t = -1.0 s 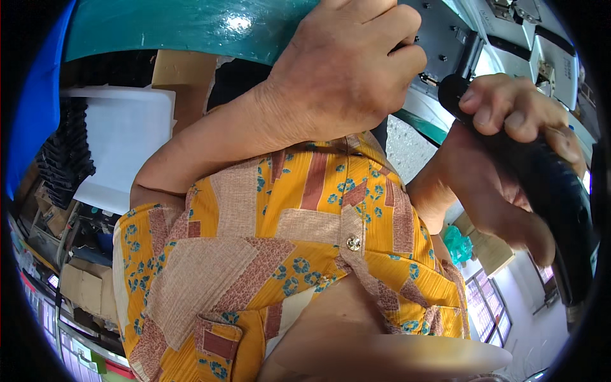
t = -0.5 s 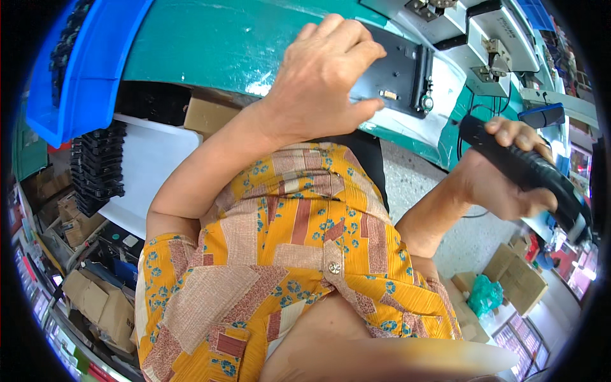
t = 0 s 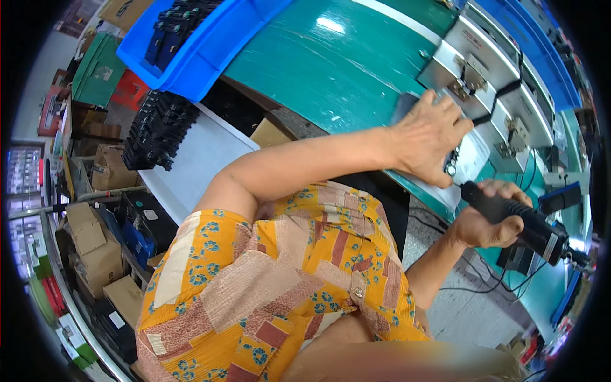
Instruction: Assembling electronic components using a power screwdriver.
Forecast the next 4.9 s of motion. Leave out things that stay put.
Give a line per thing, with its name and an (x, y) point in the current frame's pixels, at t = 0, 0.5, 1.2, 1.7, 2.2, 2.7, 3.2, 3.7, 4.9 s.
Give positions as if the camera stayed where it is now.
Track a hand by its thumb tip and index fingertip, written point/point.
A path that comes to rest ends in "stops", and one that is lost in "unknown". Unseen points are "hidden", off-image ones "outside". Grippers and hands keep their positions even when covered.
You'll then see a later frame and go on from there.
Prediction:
black plastic component plate: (434, 138) (376, 107) (358, 109) (358, 112) (290, 143) (197, 176) (156, 175) (156, 163) (164, 160)
black power screwdriver: (517, 218) (515, 218) (514, 215) (509, 217) (519, 205) (542, 172) (549, 171) (543, 182) (529, 195)
left hand: (444, 174)/(466, 126) (380, 133)/(392, 68) (335, 132)/(340, 61) (348, 110)/(334, 89) (261, 127)/(268, 126) (185, 178)/(189, 181) (166, 179)/(163, 182) (166, 166)/(160, 169) (179, 165)/(170, 162)
right hand: (516, 228)/(522, 190) (517, 227)/(520, 190) (518, 224)/(518, 188) (524, 225)/(521, 194) (536, 200)/(530, 186) (548, 151)/(543, 154) (560, 153)/(554, 157) (554, 163)/(543, 163) (552, 183)/(544, 176)

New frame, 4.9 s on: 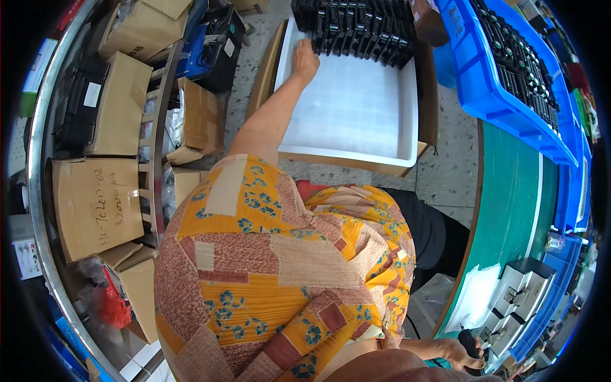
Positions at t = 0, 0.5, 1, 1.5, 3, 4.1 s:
black power screwdriver: (472, 352) (462, 367) (453, 368) (454, 363) (456, 379) (460, 378)
left hand: (312, 55)/(311, 44) (368, 115)/(370, 109) unknown
right hand: (488, 358)/(485, 353) (471, 368)/(473, 360) (456, 367)/(464, 358) (456, 365)/(464, 356) outside/(469, 376) (445, 369)/outside

